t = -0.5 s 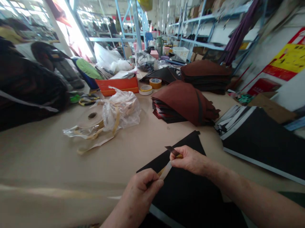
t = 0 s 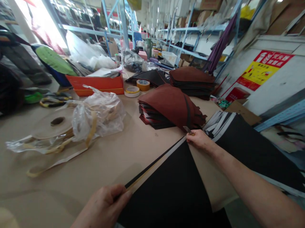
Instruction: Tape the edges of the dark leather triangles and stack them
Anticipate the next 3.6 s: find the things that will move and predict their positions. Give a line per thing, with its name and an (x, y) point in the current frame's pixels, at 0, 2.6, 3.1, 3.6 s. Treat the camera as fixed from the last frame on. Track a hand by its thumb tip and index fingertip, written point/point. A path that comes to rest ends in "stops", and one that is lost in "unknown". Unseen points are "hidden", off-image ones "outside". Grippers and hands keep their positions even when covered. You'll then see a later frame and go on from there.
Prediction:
long strip of tape: (152, 167) outside outside outside
yellow-handled knife: (188, 130) (190, 136) (147, 174) (121, 187)
right hand: (187, 137)/(188, 140) (185, 141)/(188, 137) (142, 180)/(144, 185) (118, 196)/(125, 192)

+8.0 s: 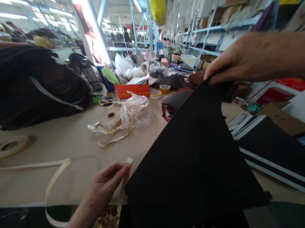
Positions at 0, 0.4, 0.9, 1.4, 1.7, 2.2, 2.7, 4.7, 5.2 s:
dark leather triangle: (195, 161) (183, 150) (180, 147) stops
long strip of tape: (127, 172) (136, 170) (187, 176) (197, 171) (200, 164) (198, 166) (198, 165) (137, 193) (119, 196)
yellow-handled knife: hidden (168, 117) (207, 163) (216, 158) (234, 149) (231, 150) (228, 151) (216, 148) (162, 175)
left hand: (128, 167)/(128, 173) (137, 173)/(137, 177) (185, 180)/(183, 189) (188, 180)/(183, 190) (183, 175)/(175, 186) (181, 172)/(173, 183) (181, 172)/(174, 183) unknown
right hand: (215, 66)/(209, 78) (174, 124)/(171, 118) (200, 175)/(196, 172) (212, 163)/(214, 166) (230, 153)/(230, 156) (229, 153)/(228, 157) (229, 154)/(231, 155) (212, 154)/(211, 151) (165, 176)/(164, 178)

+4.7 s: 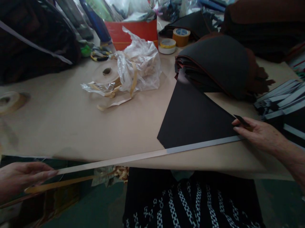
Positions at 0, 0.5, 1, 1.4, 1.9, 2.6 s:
long strip of tape: (143, 156) (122, 159) (120, 162) (107, 146) (83, 157) (97, 156)
yellow-handled knife: (242, 122) (170, 146) (169, 141) (176, 148) (177, 164) (177, 164)
right hand: (234, 129)/(233, 125) (174, 147)/(172, 148) (172, 144)/(171, 142) (178, 151)/(176, 155) (173, 157)/(165, 149) (173, 157)/(167, 153)

